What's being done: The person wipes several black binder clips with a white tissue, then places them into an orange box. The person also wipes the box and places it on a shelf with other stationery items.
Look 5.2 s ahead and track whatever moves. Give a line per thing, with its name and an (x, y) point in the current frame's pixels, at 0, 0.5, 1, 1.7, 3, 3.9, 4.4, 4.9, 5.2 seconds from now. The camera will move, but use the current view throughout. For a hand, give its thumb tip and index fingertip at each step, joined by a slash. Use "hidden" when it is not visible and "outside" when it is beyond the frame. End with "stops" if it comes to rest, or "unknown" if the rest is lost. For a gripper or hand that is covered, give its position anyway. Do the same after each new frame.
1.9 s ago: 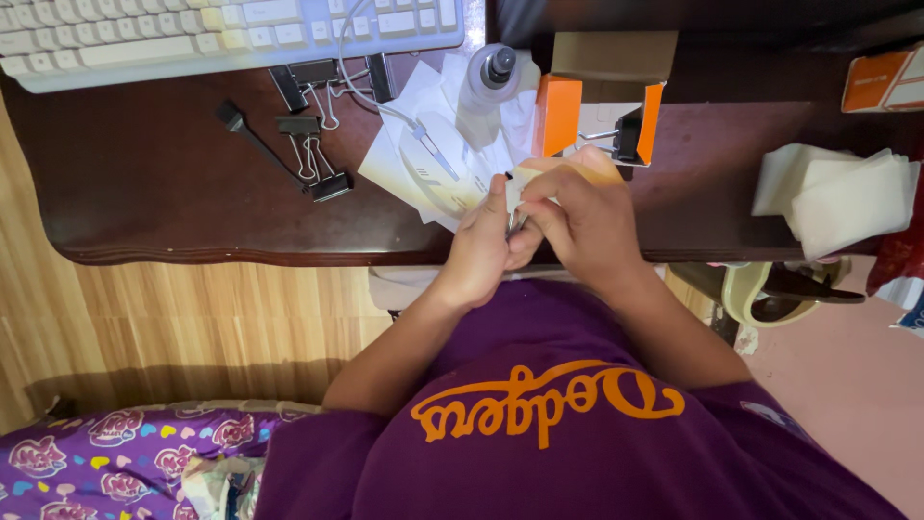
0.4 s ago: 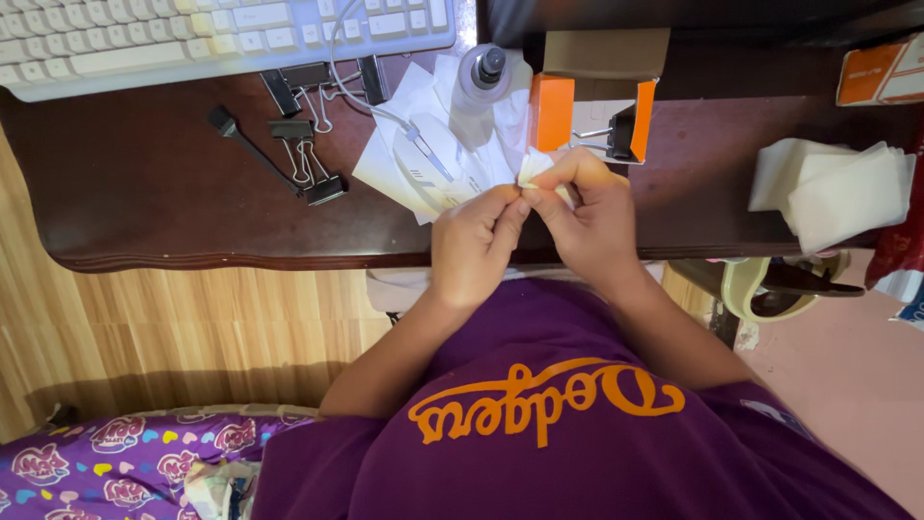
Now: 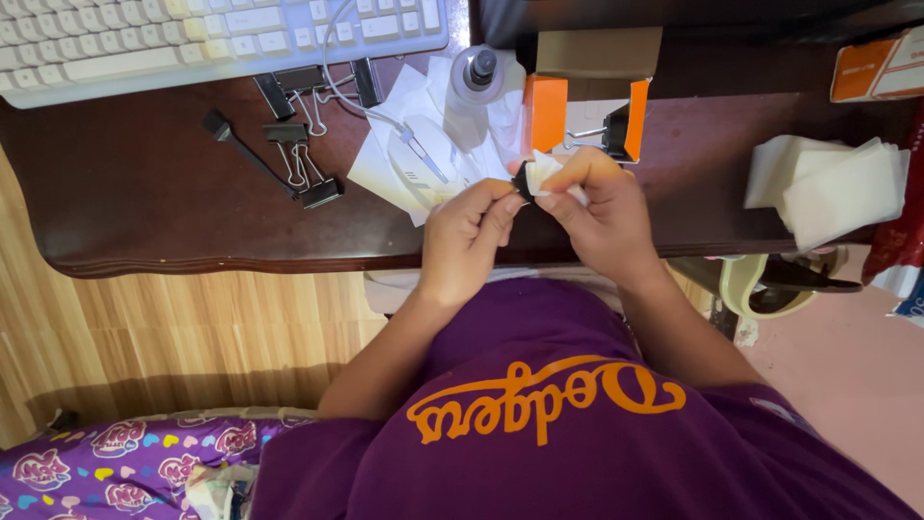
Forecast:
crumpled white tissue: (547, 173) (622, 142) (717, 119) (701, 119) (400, 149) (375, 119) (371, 127) (393, 159) (395, 161)
black binder clip: (524, 181) (549, 180) (602, 121) (607, 119) (599, 101) stops
clear spray bottle with black nozzle: (474, 85) (474, 85) (474, 85) (474, 85) (446, 84) (435, 154) (478, 99) (467, 91) (474, 96)
left hand: (514, 196)/(516, 205) (527, 200)/(533, 181) (581, 138)/(581, 118) (595, 132)/(594, 118) (403, 160)/(391, 125) (380, 136)/(349, 89) (371, 142)/(343, 101) (383, 164)/(369, 134) (389, 167)/(376, 139)
right hand: (541, 194)/(548, 190) (609, 156)/(621, 154) (703, 133)/(715, 132) (681, 134)/(697, 132) (448, 120)/(465, 22) (425, 188)/(400, 117) (453, 128)/(487, 39) (445, 115)/(465, 58) (450, 123)/(492, 43)

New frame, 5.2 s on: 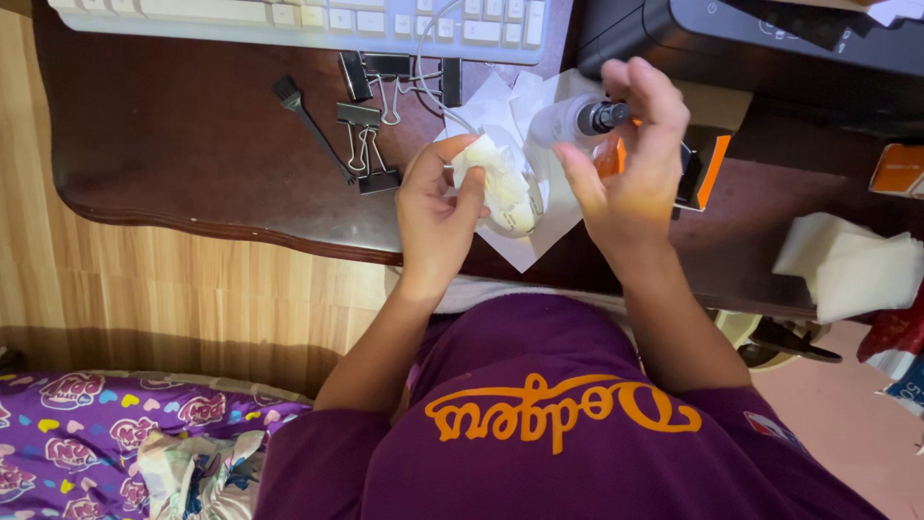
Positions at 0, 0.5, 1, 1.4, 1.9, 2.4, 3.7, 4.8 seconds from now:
crumpled white tissue: (488, 166) (490, 186) (487, 172) (494, 178) (531, 211) (600, 210) (635, 211) (633, 211)
black binder clip: (358, 114) (358, 114) (363, 119) (365, 123) (445, 166) (571, 200) (603, 212) (609, 224)
left hand: (480, 171)/(475, 141) (478, 181)/(472, 158) (374, 148)/(329, 108) (385, 146)/(335, 103) (462, 200)/(423, 138) (575, 238)/(567, 165) (598, 235)/(604, 180) (608, 229)/(626, 226)
right hand: (561, 143)/(639, 80) (511, 195)/(510, 135) (501, 175)/(502, 163) (500, 191)/(510, 170) (551, 223)/(547, 188) (587, 257)/(611, 207) (643, 222)/(643, 210) (634, 221)/(637, 212)

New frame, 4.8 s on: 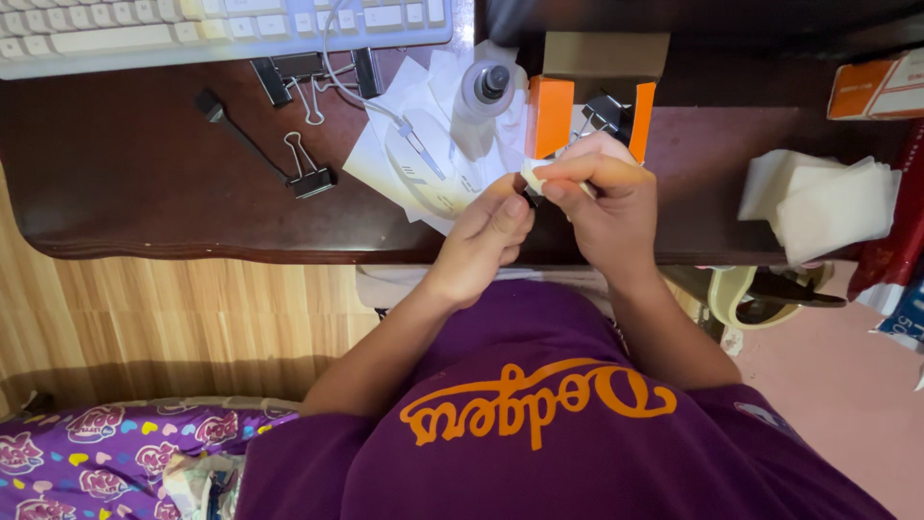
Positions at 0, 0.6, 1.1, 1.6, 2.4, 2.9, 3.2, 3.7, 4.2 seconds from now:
crumpled white tissue: (537, 175) (542, 169) (519, 179) (531, 187) (624, 150) (706, 91) (686, 90) hidden hidden
black binder clip: (530, 192) (522, 188) (513, 198) (513, 194) (616, 171) (649, 103) (629, 99) (560, 112) (550, 107)
left hand: (519, 197)/(545, 191) (492, 176)/(527, 232) (490, 174)/(504, 240) (499, 182)/(528, 226) (581, 174)/(581, 184) (572, 189)/(585, 144) (568, 197)/(578, 143) (543, 194)/(536, 129) (547, 204)/(526, 132)
right hand: (540, 186)/(542, 176) (558, 174)/(554, 163) (525, 198)/(526, 190) (537, 202)/(540, 194) (596, 185)/(611, 153) (648, 128)/(671, 98) (631, 127)/(650, 98) (568, 131)/(578, 100) (557, 124)/(563, 103)

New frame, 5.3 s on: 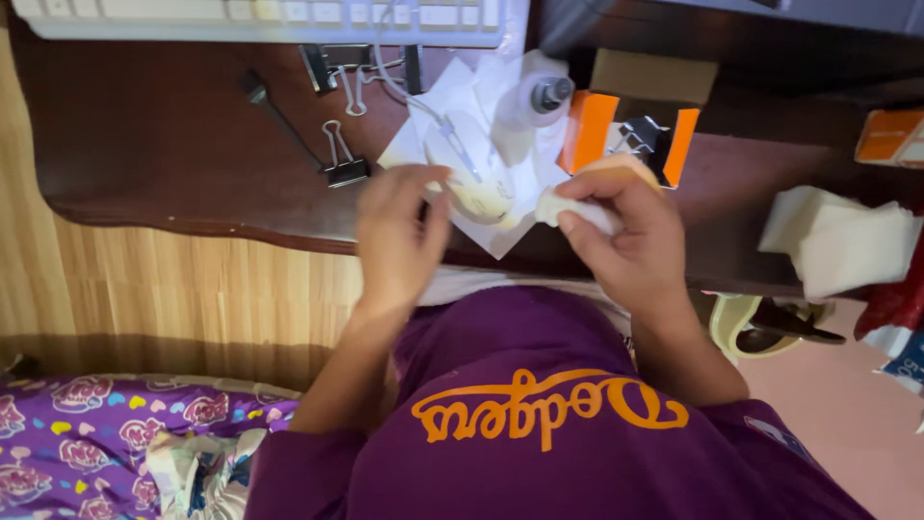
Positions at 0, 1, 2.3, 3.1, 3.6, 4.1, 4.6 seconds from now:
crumpled white tissue: (572, 212) (486, 200) (653, 205) (606, 220) (605, 245) (601, 201) (592, 214)
black binder clip: (346, 172) (379, 164) (592, 209) (572, 217) (574, 219) (575, 249) (585, 252)
left hand: (445, 197)/(443, 173) (363, 181)/(352, 157) (590, 229)/(608, 191) (598, 236)/(600, 206) (590, 234)/(587, 232) (583, 253)/(567, 250) (589, 242)/(579, 248)
right hand: (562, 216)/(570, 192) (485, 210)/(470, 175) (652, 196)/(657, 195) (605, 226)/(620, 214) (612, 250)/(621, 244) (595, 194)/(604, 192) (592, 209)/(603, 204)

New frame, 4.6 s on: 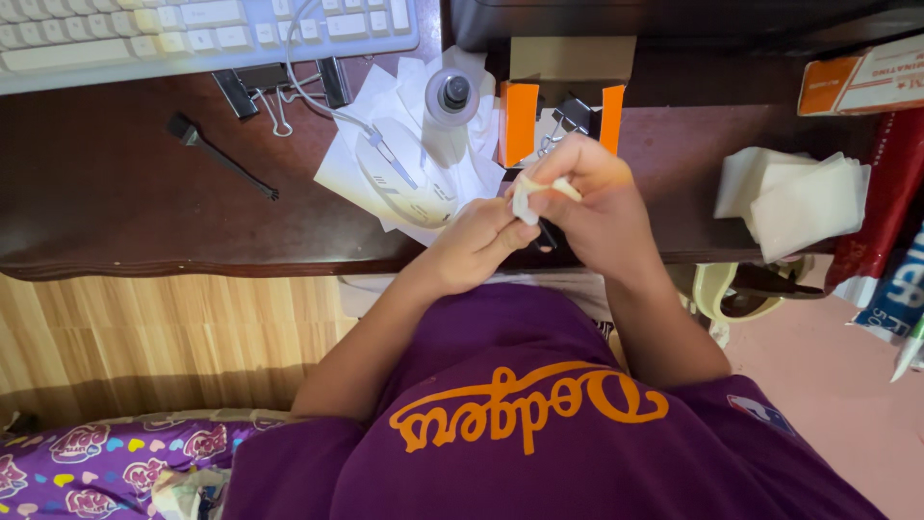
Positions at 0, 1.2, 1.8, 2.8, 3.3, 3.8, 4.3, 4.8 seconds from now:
crumpled white tissue: (531, 196) (543, 179) (548, 156) (602, 170) (553, 184) (586, 187) (614, 188) (648, 142)
black binder clip: (544, 233) (513, 179) (531, 194) (546, 181) (535, 173) (542, 186) (570, 186) (617, 139)
left hand: (538, 224)/(533, 231) (512, 205)/(513, 211) (520, 216)/(533, 208) (530, 195)/(532, 184) (526, 193)/(525, 185) (527, 202)/(523, 194) (553, 201)/(551, 183) (536, 200)/(524, 145)
right hand: (531, 192)/(541, 185) (531, 183)/(545, 175) (549, 157)/(562, 150) (606, 145)/(607, 156) (541, 183)/(560, 181) (577, 188)/(595, 181) (576, 201)/(589, 159) (627, 154)/(635, 127)

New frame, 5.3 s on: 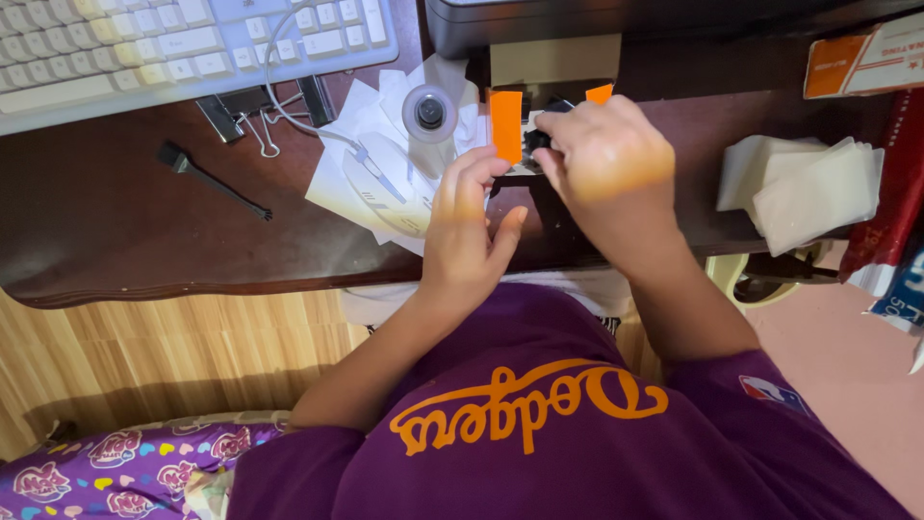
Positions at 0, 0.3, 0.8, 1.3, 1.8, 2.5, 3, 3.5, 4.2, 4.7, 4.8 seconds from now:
crumpled white tissue: (634, 132) (642, 129) (655, 122) (476, 235) (387, 250) (379, 248) (398, 233) (449, 223) (509, 220) (492, 232) (495, 229)
black binder clip: (245, 100) (245, 100) (245, 100) (245, 100) (245, 100) (261, 119) (290, 156) (431, 205) (487, 219) (481, 229) (480, 229)
left hand: (516, 211)/(499, 161) (518, 213)/(499, 164) (514, 213)/(496, 168) (383, 198)/(370, 178) (271, 179)/(233, 158) (253, 171)/(228, 163) (270, 203)/(269, 193) (420, 241)/(405, 213) (480, 236)/(482, 210) (486, 245)/(487, 213) (487, 246)/(486, 215)
right hand: (542, 154)/(543, 119) (545, 149)/(546, 110) (631, 111)/(642, 88) (480, 232)/(466, 228) (391, 252)/(370, 243) (381, 247)/(365, 237) (394, 237)/(400, 225) (444, 224)/(446, 218) (504, 213)/(511, 205) (488, 238)/(496, 229) (492, 234)/(503, 221)

